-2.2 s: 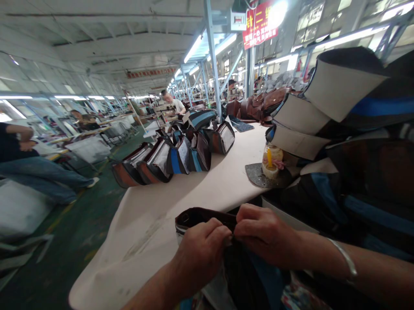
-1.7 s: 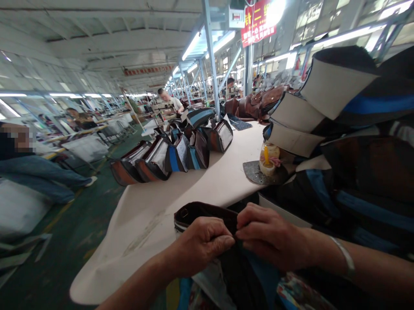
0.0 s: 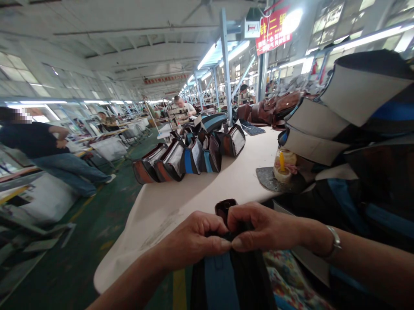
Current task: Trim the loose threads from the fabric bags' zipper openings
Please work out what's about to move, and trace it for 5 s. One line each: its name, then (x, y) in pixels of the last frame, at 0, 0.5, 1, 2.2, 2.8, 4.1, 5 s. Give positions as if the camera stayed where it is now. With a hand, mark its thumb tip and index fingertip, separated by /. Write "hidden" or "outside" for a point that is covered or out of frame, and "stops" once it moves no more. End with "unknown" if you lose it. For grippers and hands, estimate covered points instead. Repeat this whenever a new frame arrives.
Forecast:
black bag with blue stripe: (230, 267) (238, 265) (240, 266) (237, 265) (237, 263) (237, 269) (236, 264)
right hand: (234, 251)/(235, 239) (243, 244)/(240, 235) (247, 237)/(241, 237) (236, 232)/(233, 233) (238, 244)/(232, 243) (234, 243)/(229, 242) (226, 231)/(231, 237)

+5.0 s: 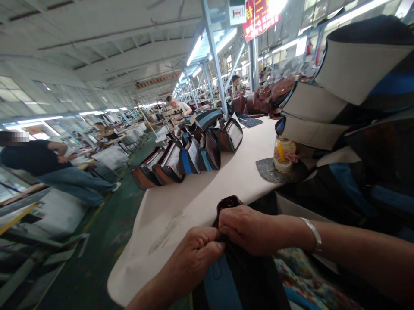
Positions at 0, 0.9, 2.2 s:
left hand: (222, 246)/(214, 258) (225, 248)/(215, 260) (223, 243)/(223, 260)
right hand: (224, 233)/(230, 238) (228, 236)/(230, 242) (237, 239)/(232, 241)

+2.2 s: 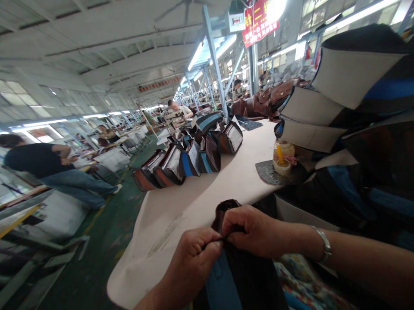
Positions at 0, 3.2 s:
left hand: (221, 243)/(220, 260) (219, 182)/(219, 181)
right hand: (235, 240)/(229, 242) outside

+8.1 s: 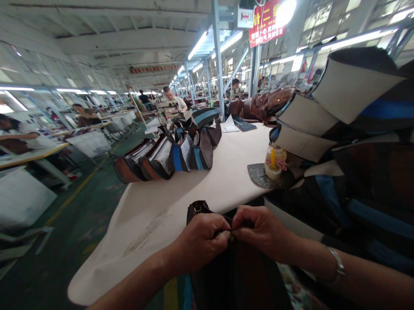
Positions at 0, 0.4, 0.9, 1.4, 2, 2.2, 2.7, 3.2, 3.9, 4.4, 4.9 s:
black bag with brown stripe: (233, 265) (234, 269) (243, 272) (239, 270) (214, 291) (211, 291) (216, 281) (216, 278) (226, 280) (221, 278) (219, 279)
left hand: (226, 235)/(231, 242) (232, 231)/(229, 248) (241, 247)/(228, 261) (216, 225)/(206, 239) (211, 275)/(205, 270) (212, 270)/(209, 260) (214, 255)/(212, 256) (213, 255)/(211, 254) (215, 266)/(210, 271) (213, 262)/(211, 264) (209, 259)/(207, 266)
right hand: (239, 234)/(236, 235) (249, 242)/(238, 249) (248, 230)/(251, 244) (225, 227)/(230, 231) (214, 259)/(216, 254) (218, 252)/(221, 248) (225, 249)/(222, 238) (225, 236)/(218, 238) (223, 219)/(220, 222) (222, 240)/(219, 245) (220, 240)/(217, 243)

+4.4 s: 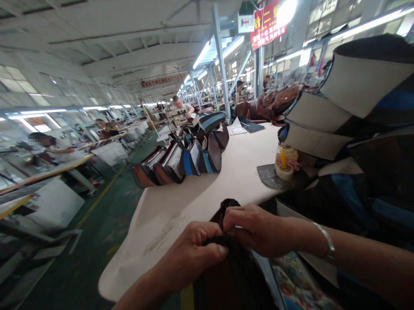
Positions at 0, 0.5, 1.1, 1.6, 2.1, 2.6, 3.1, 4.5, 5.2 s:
left hand: (224, 256)/(223, 258) (221, 254)/(220, 261) (229, 252)/(223, 258) (223, 249)/(221, 264) (230, 245)/(220, 266) (231, 246)/(225, 262) (222, 248)/(213, 256) (222, 246)/(220, 254) (222, 244)/(218, 254)
right hand: (232, 236)/(230, 241) (230, 237)/(228, 240) (235, 246)/(231, 243) (237, 243)/(233, 246) (246, 255)/(241, 263) (235, 251)/(253, 252) (234, 258)/(248, 254) (229, 244)/(244, 246) (226, 247)/(237, 247)

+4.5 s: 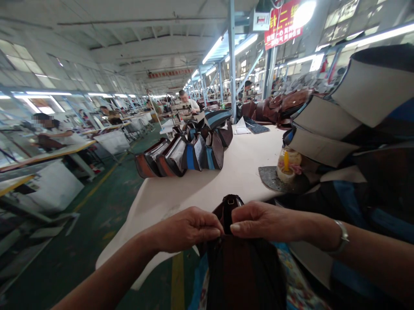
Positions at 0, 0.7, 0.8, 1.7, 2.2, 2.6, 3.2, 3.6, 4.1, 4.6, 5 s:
left hand: (224, 236)/(221, 244) (225, 234)/(220, 243) (222, 232)/(218, 242) (216, 234)/(217, 240) (233, 241)/(232, 244) (234, 238)/(225, 243) (227, 234)/(230, 236) (231, 236)/(239, 230) (224, 231)/(225, 236) (227, 227)/(224, 237) (234, 241)/(227, 246)
right hand: (233, 234)/(245, 238) (228, 237)/(239, 239) (233, 219)/(234, 232) (253, 232)/(245, 236) (246, 236)/(247, 238) (247, 239)/(254, 242) (257, 235)/(258, 237) (251, 231)/(254, 235) (243, 246)/(238, 240) (244, 244)/(242, 244) (243, 242)/(243, 239)

